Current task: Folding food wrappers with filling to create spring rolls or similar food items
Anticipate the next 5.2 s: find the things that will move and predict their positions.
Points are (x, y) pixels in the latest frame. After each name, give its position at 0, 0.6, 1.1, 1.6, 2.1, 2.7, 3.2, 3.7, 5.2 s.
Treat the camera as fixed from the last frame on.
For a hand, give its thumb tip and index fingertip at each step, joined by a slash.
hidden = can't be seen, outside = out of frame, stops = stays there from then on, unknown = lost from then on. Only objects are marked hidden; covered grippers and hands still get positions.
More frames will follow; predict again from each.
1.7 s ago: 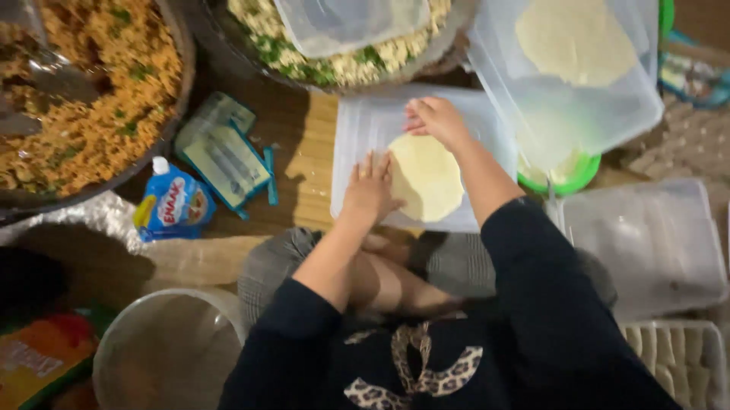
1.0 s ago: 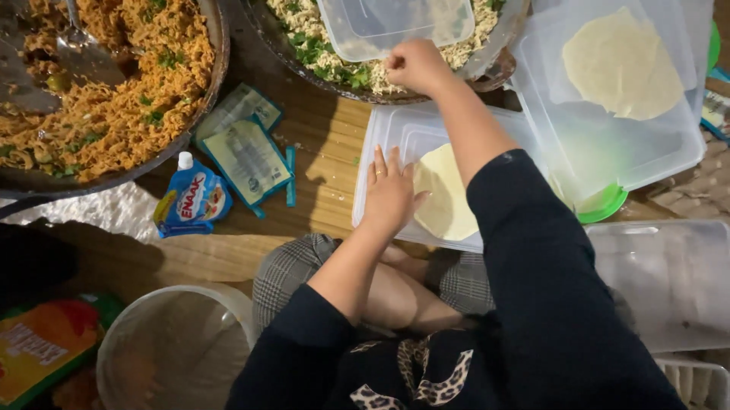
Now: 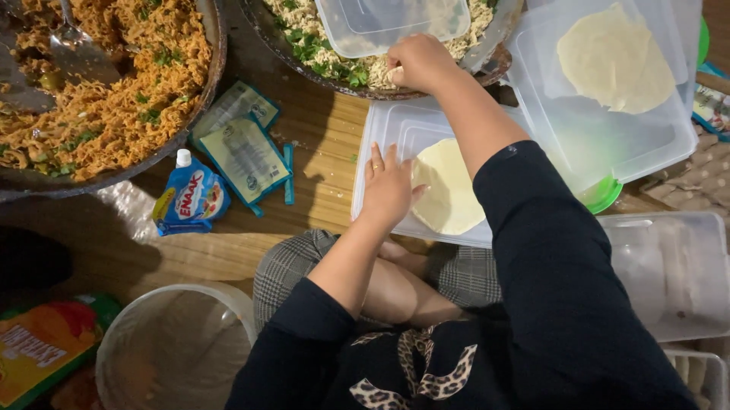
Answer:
pinch of pale noodle filling: (396, 75) (403, 58) (365, 68) (374, 54) (448, 176) (447, 204) (457, 200) stops
metal spoon: (576, 214) (576, 214) (576, 214) (576, 214) (576, 214) (576, 214) (577, 202) (577, 191) (565, 193)
left hand: (425, 185)/(409, 164) (426, 186)/(409, 161) (425, 185)/(408, 158) (425, 182)/(407, 161) (423, 174)/(424, 164) (439, 206)/(432, 199) (438, 203)/(440, 193) (441, 192)/(438, 186) (431, 177)/(427, 173)
right hand: (396, 75)/(393, 72) (407, 57)/(405, 61) (358, 76)/(361, 63) (382, 58)/(381, 60) (459, 180)/(451, 176) (461, 209)/(461, 205) (554, 183)/(555, 181) (574, 202)/(587, 205) (577, 211)/(567, 202)

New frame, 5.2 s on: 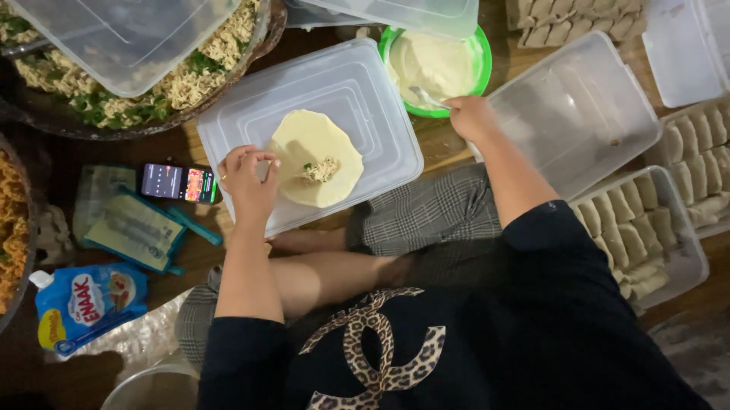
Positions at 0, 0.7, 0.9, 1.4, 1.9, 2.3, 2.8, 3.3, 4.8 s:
round pale spring roll wrapper: (314, 157) (314, 157) (314, 157) (313, 152) (310, 153) (306, 150) (308, 142) stops
metal spoon: (431, 99) (330, 170) (360, 131) (443, 106) stops
left hand: (278, 164)/(271, 163) (287, 179)/(283, 177) (284, 184)/(281, 181) (305, 209)/(309, 201) (302, 196)/(300, 192) (291, 194)/(295, 187) (289, 182)/(291, 175) (282, 197)/(278, 187) (304, 186)/(295, 175)
right hand: (451, 110)/(441, 105) (375, 177)/(358, 167) (401, 150)/(389, 143) (392, 148)/(393, 131) (343, 193)/(342, 189) (335, 176)/(334, 173) (314, 185)/(303, 173) (313, 183)/(297, 175) (324, 177)/(318, 170)

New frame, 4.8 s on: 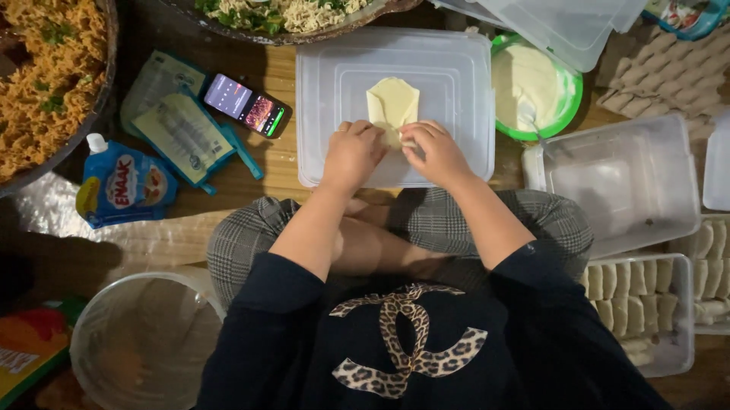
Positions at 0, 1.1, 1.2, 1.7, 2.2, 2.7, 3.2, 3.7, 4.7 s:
round pale spring roll wrapper: (392, 110) (394, 106) (392, 105) (393, 107) (391, 108) (394, 111) (394, 107) (393, 100) (395, 84)
left hand: (383, 150)/(376, 136) (404, 168)/(408, 142) (404, 169)/(407, 143) (403, 167)/(406, 143) (399, 166)/(408, 139) (384, 158)/(383, 133) (385, 143)/(382, 131) (381, 127)/(377, 120) (382, 87)/(379, 70)
right hand: (405, 148)/(403, 139) (415, 110)/(420, 109) (414, 111)/(417, 109) (410, 117)/(418, 110) (411, 94)/(400, 94) (402, 151)/(400, 133) (408, 138)/(407, 128) (412, 127)/(411, 113) (410, 88)/(409, 79)

